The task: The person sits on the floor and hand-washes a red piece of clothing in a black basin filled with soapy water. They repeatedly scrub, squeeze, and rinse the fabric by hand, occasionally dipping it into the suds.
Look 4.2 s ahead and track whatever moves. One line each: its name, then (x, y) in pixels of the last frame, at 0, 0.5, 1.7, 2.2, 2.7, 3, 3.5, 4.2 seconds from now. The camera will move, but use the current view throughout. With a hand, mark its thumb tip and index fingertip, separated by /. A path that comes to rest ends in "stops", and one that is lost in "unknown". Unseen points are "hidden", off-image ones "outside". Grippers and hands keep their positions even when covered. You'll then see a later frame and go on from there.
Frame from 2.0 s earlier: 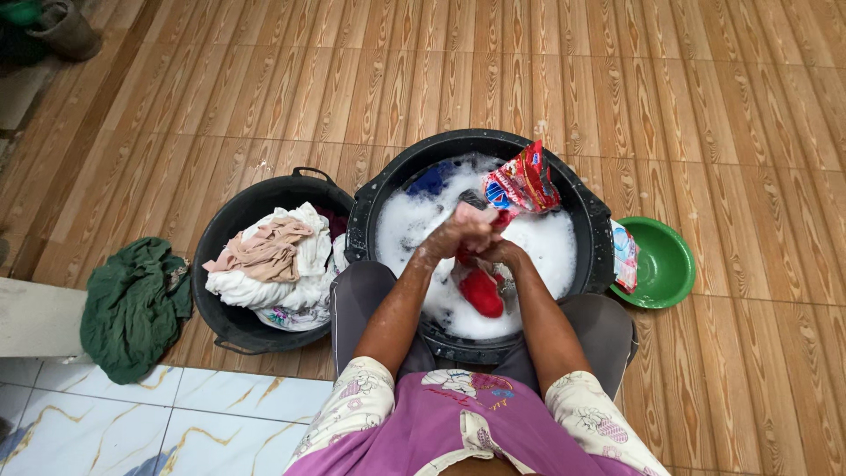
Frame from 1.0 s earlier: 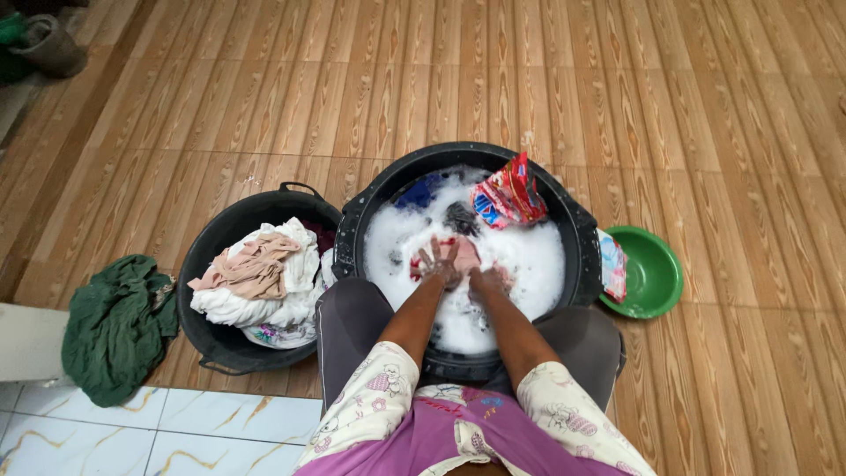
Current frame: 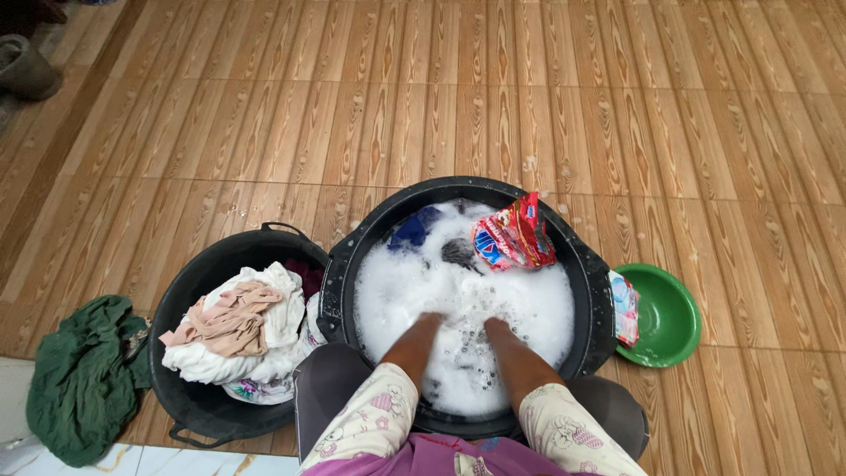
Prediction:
red and pink garment: hidden hidden (466, 292) (469, 308) (472, 286) (484, 297) (477, 301) (476, 295)
left hand: (451, 303)/(444, 301) (454, 292)/(448, 285) (457, 275)/(478, 271) (451, 271)/(476, 272) (450, 268)/(481, 284) (455, 270)/(494, 283) (453, 268)/(483, 274) (452, 271)/(472, 274)
right hand: (472, 311)/(477, 303) (469, 313)/(477, 306) (422, 331)/(434, 323) (466, 275)/(471, 283) (496, 248)/(499, 260) (448, 314)/(444, 306) (486, 271)/(486, 267) (476, 282)/(479, 263)

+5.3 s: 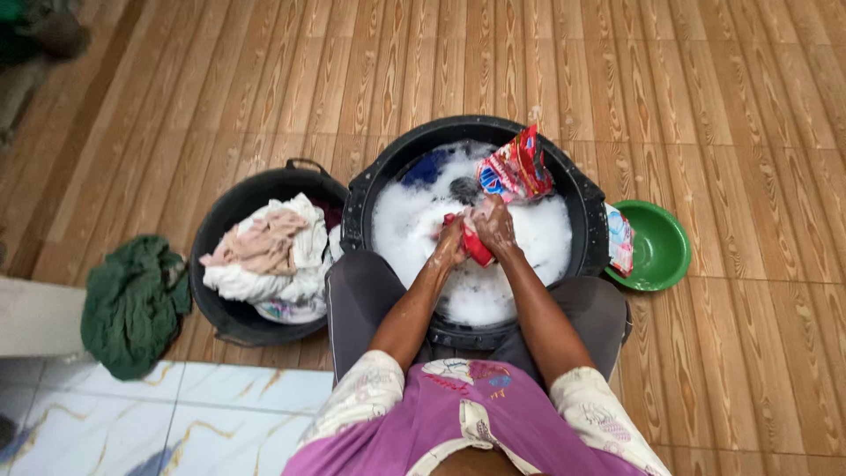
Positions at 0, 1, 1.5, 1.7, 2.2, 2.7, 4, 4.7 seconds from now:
red and pink garment: (472, 241) (463, 239) (480, 219) (491, 238) (466, 236) (457, 229) (476, 249) (484, 246)
left hand: (452, 204)/(469, 216) (440, 193)/(455, 205) (450, 200)/(488, 206) (467, 204)/(497, 217) (456, 213)/(471, 223) (459, 217)/(473, 221) (486, 232)/(488, 237) (450, 199)/(475, 204)
right hand: (468, 218)/(476, 201) (458, 229)/(466, 200) (464, 209)/(485, 192) (494, 198)/(500, 195) (447, 243)/(452, 245) (439, 231)/(450, 230) (471, 212)/(481, 200) (440, 245)/(449, 229)

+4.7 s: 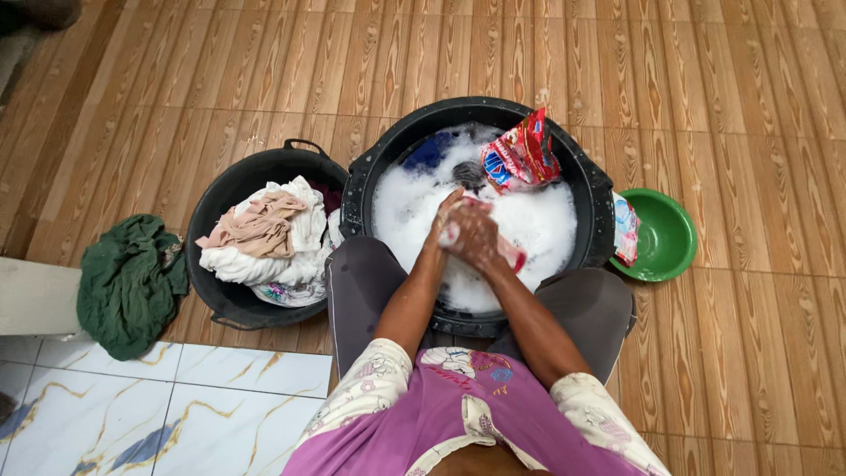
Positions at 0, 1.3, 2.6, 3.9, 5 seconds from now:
red and pink garment: (486, 238) (470, 217) hidden (470, 214) (457, 218)
left hand: (453, 190)/(478, 194) (461, 181)/(471, 190) (472, 236)/(459, 216) (458, 193)/(476, 202) (452, 176)/(471, 181)
right hand: (442, 236)/(451, 220) (468, 219)/(478, 180) (462, 256)/(466, 250) (450, 231)/(457, 215) (452, 204)/(461, 181)

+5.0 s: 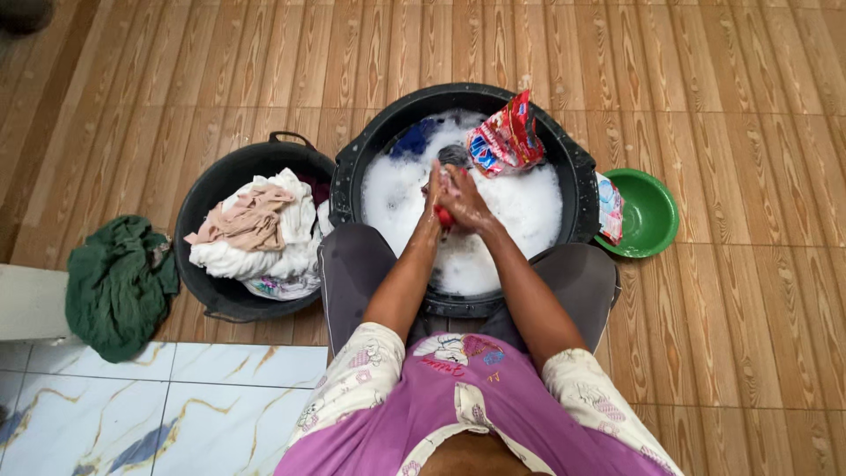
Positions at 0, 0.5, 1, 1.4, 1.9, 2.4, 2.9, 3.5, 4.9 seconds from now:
red and pink garment: (447, 209) (451, 201) (457, 198) (470, 219) (483, 198) (445, 192) (445, 198) (440, 185) (456, 186)
left hand: (438, 166)/(458, 171) (457, 173)/(463, 180) (450, 172)/(453, 173) (484, 193)/(477, 187) (457, 166)/(487, 177) (444, 175)/(468, 170) (443, 177)/(466, 172) (448, 181)/(469, 175) (449, 169)/(468, 183)
right hand: (441, 194)/(448, 171) (449, 218)/(455, 197) (459, 188)/(474, 180) (458, 169)/(463, 146) (448, 186)/(458, 170) (439, 197)/(453, 183) (437, 197)/(454, 185) (444, 171)/(463, 169) (450, 199)/(456, 199)

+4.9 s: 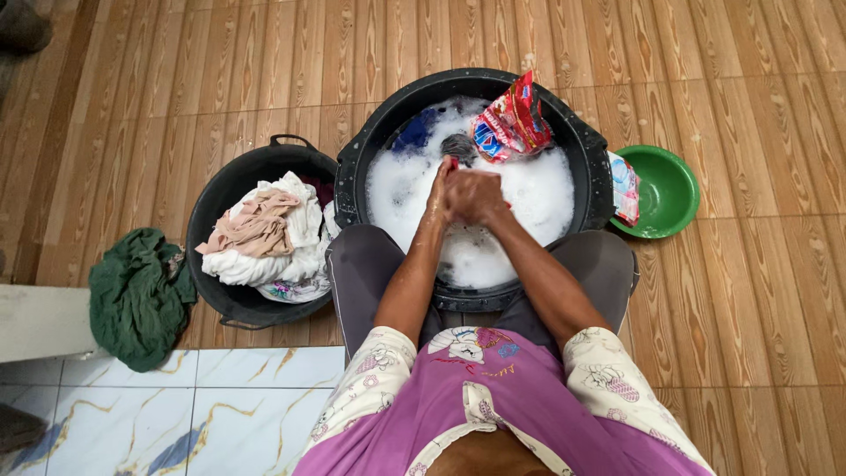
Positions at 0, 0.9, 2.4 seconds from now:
red and pink garment: (457, 178) (470, 207) (461, 194)
left hand: (450, 161)/(470, 174) (446, 165)/(472, 167) (450, 167)/(453, 171)
right hand: (452, 192)/(458, 192) (459, 186)/(463, 175) (467, 160)/(468, 162)

